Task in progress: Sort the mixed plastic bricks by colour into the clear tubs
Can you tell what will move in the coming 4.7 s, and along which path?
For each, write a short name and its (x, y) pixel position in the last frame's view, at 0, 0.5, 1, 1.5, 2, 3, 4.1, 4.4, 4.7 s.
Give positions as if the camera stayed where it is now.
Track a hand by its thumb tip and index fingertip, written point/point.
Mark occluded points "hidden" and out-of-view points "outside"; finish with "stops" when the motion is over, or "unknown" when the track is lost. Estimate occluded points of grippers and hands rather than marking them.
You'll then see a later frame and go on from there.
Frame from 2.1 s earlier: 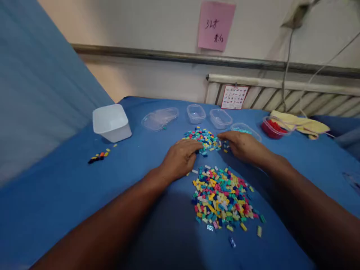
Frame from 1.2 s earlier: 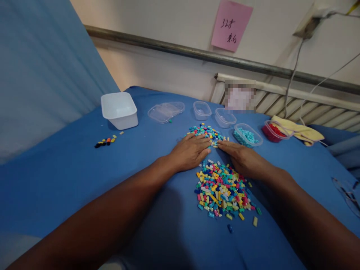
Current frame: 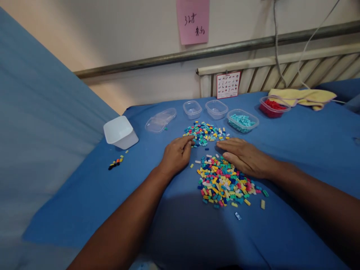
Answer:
left hand: (191, 144)/(196, 138) (191, 144)/(198, 139) (185, 145)/(194, 137) (181, 146)/(191, 137) (179, 147)/(191, 141) (182, 154)/(193, 149) (195, 152)/(202, 148) (203, 157)/(212, 153) (211, 155)/(215, 150)
right hand: (225, 155)/(214, 151) (228, 154)/(215, 153) (226, 161)/(214, 159) (229, 159)/(215, 156) (229, 160)/(217, 158) (229, 160)/(217, 158) (230, 150)/(219, 152) (230, 150)/(218, 152) (233, 144)/(220, 142)

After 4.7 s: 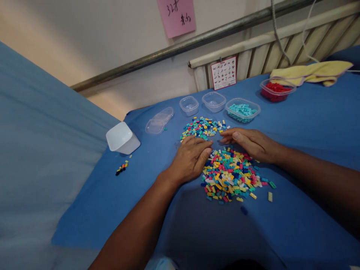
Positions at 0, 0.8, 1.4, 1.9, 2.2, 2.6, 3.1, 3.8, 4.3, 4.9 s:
small pile of mixed plastic bricks: (204, 127) (204, 127) (204, 127) (204, 127) (204, 127) (204, 127) (204, 127) (204, 127) (204, 127) (197, 130)
small turquoise brick: hidden (196, 148) (200, 144) (204, 142) (205, 140) (196, 131) hidden hidden hidden hidden
small turquoise brick: hidden hidden hidden hidden (226, 134) (222, 134) (226, 126) hidden hidden hidden
left hand: (210, 151)/(215, 145) (193, 150)/(196, 146) (204, 145)/(210, 139) (201, 147)/(206, 142) (205, 145)/(204, 139) (199, 136)/(194, 129) (218, 136)/(211, 128) (219, 101)/(225, 98) (184, 138)/(188, 136) (204, 140)/(205, 130)
right hand: (232, 137)/(219, 136) (227, 151)/(219, 151) (234, 142)/(226, 139) (234, 140)/(225, 138) (229, 137)/(224, 132) (223, 136)/(223, 135) (230, 128)/(228, 131) (251, 96)/(246, 98) (226, 131)/(215, 131) (209, 137)/(205, 125)

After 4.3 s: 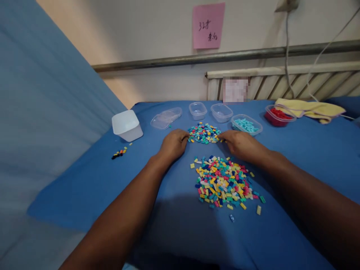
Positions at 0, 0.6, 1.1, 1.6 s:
left hand: (187, 139)/(190, 138) (205, 145)/(208, 137) (206, 151)/(207, 137) (217, 165)/(226, 161)
right hand: (227, 142)/(217, 139) (210, 143)/(208, 132) (212, 154)/(208, 138) (235, 146)/(228, 142)

